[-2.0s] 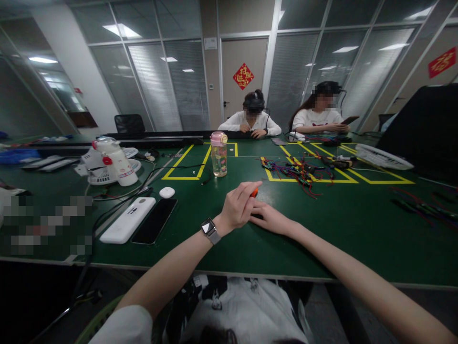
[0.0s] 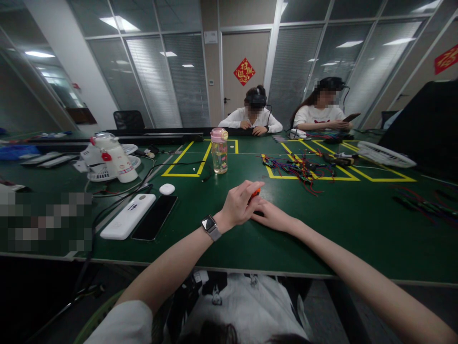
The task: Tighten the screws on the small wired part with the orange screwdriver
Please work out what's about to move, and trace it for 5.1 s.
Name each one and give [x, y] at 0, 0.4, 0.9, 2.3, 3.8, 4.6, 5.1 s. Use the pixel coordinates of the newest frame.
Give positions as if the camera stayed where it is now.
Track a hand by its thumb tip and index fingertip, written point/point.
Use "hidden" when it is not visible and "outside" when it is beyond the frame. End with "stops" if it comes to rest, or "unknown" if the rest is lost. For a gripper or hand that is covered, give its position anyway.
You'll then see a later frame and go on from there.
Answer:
orange screwdriver: [254, 195] [255, 196] [256, 196] [258, 195] [250, 188] [248, 186] [250, 185]
left hand: [258, 198]/[264, 185] [259, 198]/[265, 185] [260, 199]/[266, 185] [260, 198]/[268, 183] [254, 187]/[258, 177] [249, 186]/[255, 173] [249, 186]/[255, 171]

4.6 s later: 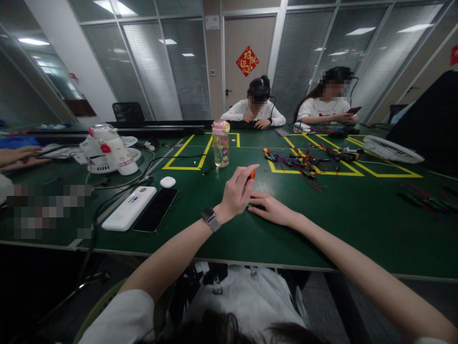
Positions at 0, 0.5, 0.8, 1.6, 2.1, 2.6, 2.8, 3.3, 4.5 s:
left hand: [251, 180]/[258, 167] [251, 180]/[257, 165] [250, 179]/[257, 165] [251, 179]/[257, 165] [251, 179]/[257, 166] [253, 181]/[259, 167] [253, 181]/[260, 167] [255, 182]/[262, 168] [259, 186]/[265, 171]

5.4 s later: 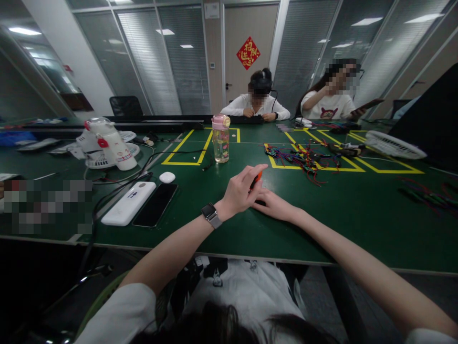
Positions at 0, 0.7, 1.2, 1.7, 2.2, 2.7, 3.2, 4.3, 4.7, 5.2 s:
orange screwdriver: [256, 180] [257, 181] [260, 185] [261, 186] [261, 186] [261, 186] [261, 186] [253, 173] [252, 175] [246, 174]
left hand: [260, 182]/[267, 166] [261, 183]/[267, 167] [264, 185]/[272, 170] [266, 186]/[274, 172] [266, 186]/[275, 172] [266, 187]/[275, 172] [266, 186]/[274, 173] [254, 174]/[260, 158] [259, 176]/[260, 160] [251, 170]/[254, 162]

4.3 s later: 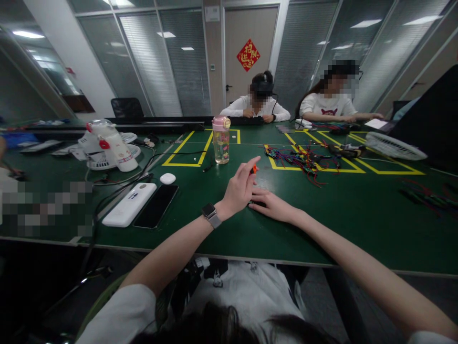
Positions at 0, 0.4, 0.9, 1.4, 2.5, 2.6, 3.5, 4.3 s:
orange screwdriver: [253, 174] [252, 176] [246, 175] stops
left hand: [254, 175]/[260, 159] [260, 177]/[260, 162] [251, 171]/[254, 163] [248, 167]/[252, 162] [251, 168]/[252, 163] [246, 167]/[252, 159] [247, 168]/[253, 159] [250, 166]/[252, 164]

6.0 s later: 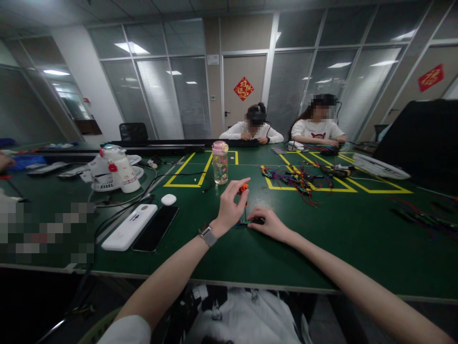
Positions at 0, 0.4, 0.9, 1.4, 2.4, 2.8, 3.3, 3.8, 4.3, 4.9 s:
left hand: [247, 191]/[250, 181] [245, 192]/[250, 178] [242, 191]/[249, 178] [246, 193]/[251, 179] [247, 191]/[251, 181] [248, 190]/[252, 182] [253, 196]/[252, 181] [257, 199]/[260, 180] [247, 186]/[251, 182] [256, 202]/[257, 187]

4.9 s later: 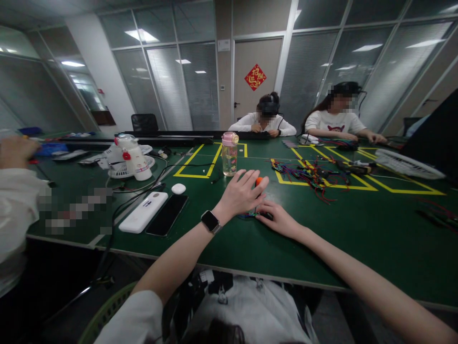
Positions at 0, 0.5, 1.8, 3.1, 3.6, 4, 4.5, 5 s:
orange screwdriver: [258, 187] [260, 188] [260, 193] [262, 196] [260, 191] [258, 190] [261, 191] [264, 193]

